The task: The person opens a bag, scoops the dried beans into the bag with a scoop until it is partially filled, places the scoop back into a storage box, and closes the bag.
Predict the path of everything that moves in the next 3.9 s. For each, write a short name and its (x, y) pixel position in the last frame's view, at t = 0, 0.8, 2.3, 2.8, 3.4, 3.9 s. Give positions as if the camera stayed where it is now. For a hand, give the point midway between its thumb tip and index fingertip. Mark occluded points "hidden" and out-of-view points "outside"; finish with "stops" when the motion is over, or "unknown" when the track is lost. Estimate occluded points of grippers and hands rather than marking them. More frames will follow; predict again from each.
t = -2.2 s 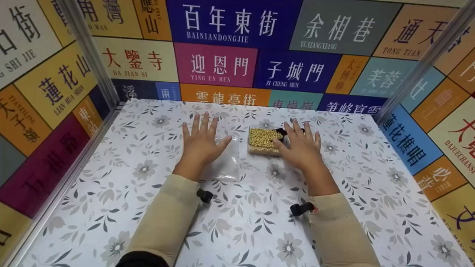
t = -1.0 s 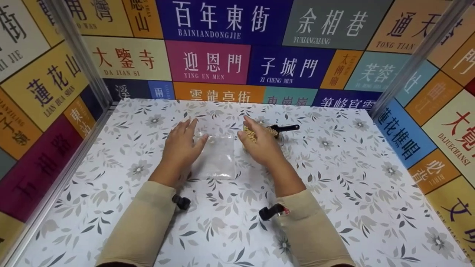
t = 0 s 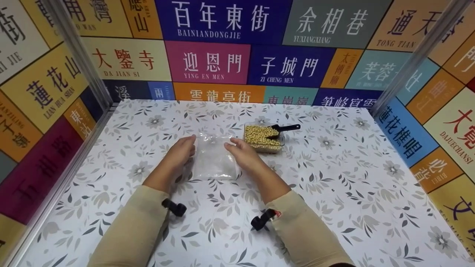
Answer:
clear plastic zip bag: (215, 156) (215, 150) (241, 132) (250, 137) (243, 139) (244, 144)
left hand: (198, 133) (198, 128) (231, 110) (247, 107) (249, 108) (252, 112)
right hand: (232, 139) (241, 129) (264, 117) (266, 110) (256, 109) (254, 111)

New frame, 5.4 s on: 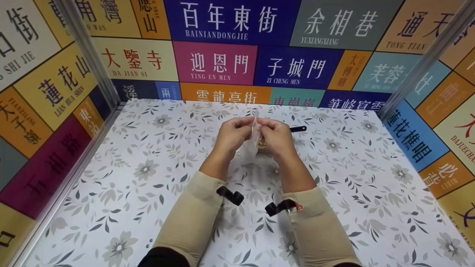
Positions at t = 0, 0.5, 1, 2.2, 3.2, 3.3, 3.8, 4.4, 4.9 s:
clear plastic zip bag: (252, 142) (249, 135) (248, 132) (250, 133) (250, 132) (249, 131) (241, 131) (232, 129) (235, 130)
black plastic scoop: (297, 129) (297, 129) (297, 129) (297, 129) (297, 129) (297, 129) (297, 129) (297, 129) (283, 132)
left hand: (259, 120) (251, 117) (239, 115) (252, 122) (253, 120) (252, 119) (245, 118) (234, 116) (237, 118)
right hand: (263, 119) (269, 119) (274, 119) (271, 117) (271, 116) (270, 115) (278, 113) (301, 115) (295, 123)

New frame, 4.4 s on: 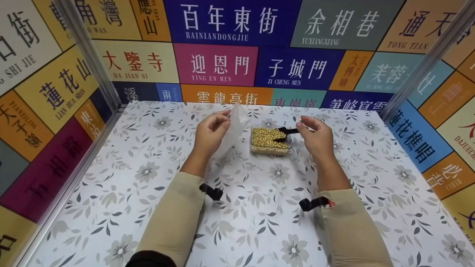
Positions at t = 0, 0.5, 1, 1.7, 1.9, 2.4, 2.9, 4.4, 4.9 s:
black plastic scoop: (284, 133) (284, 134) (282, 134) (281, 135) (281, 135) (281, 125) (277, 116) (255, 109) (272, 104)
right hand: (303, 117) (296, 124) (293, 127) (295, 129) (296, 129) (296, 124) (294, 113) (272, 101) (290, 99)

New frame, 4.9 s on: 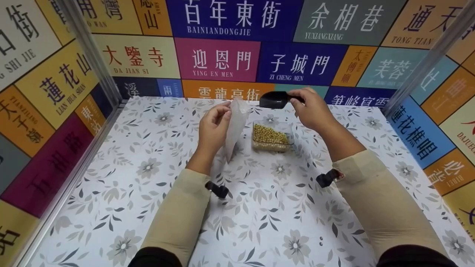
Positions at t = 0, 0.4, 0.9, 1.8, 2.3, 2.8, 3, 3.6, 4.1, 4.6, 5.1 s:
black plastic scoop: (275, 100) (284, 119) (286, 126) (281, 130) (277, 130) (272, 131) (272, 131) (272, 131) (277, 125) (278, 118) (267, 102)
right hand: (293, 95) (300, 113) (300, 120) (293, 124) (287, 124) (283, 126) (283, 125) (286, 125) (293, 123) (295, 116) (286, 99)

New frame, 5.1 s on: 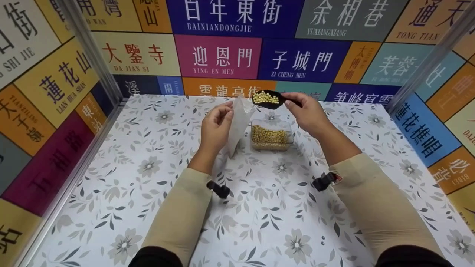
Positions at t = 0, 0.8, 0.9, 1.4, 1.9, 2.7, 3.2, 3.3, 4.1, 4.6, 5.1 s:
black plastic scoop: (269, 99) (254, 96) (254, 96) (274, 100) (287, 121) (286, 134) (284, 136) (282, 136) (277, 137) stops
right hand: (288, 96) (270, 89) (271, 89) (292, 93) (305, 115) (301, 127) (295, 130) (294, 130) (288, 134) (289, 132) (291, 131)

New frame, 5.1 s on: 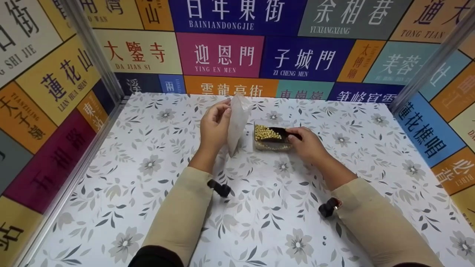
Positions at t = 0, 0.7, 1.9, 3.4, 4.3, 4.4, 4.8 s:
black plastic scoop: (275, 134) (282, 123) (254, 98) (290, 118) (285, 129) stops
right hand: (293, 130) (300, 121) (271, 90) (307, 113) (300, 122) (299, 122) (296, 123)

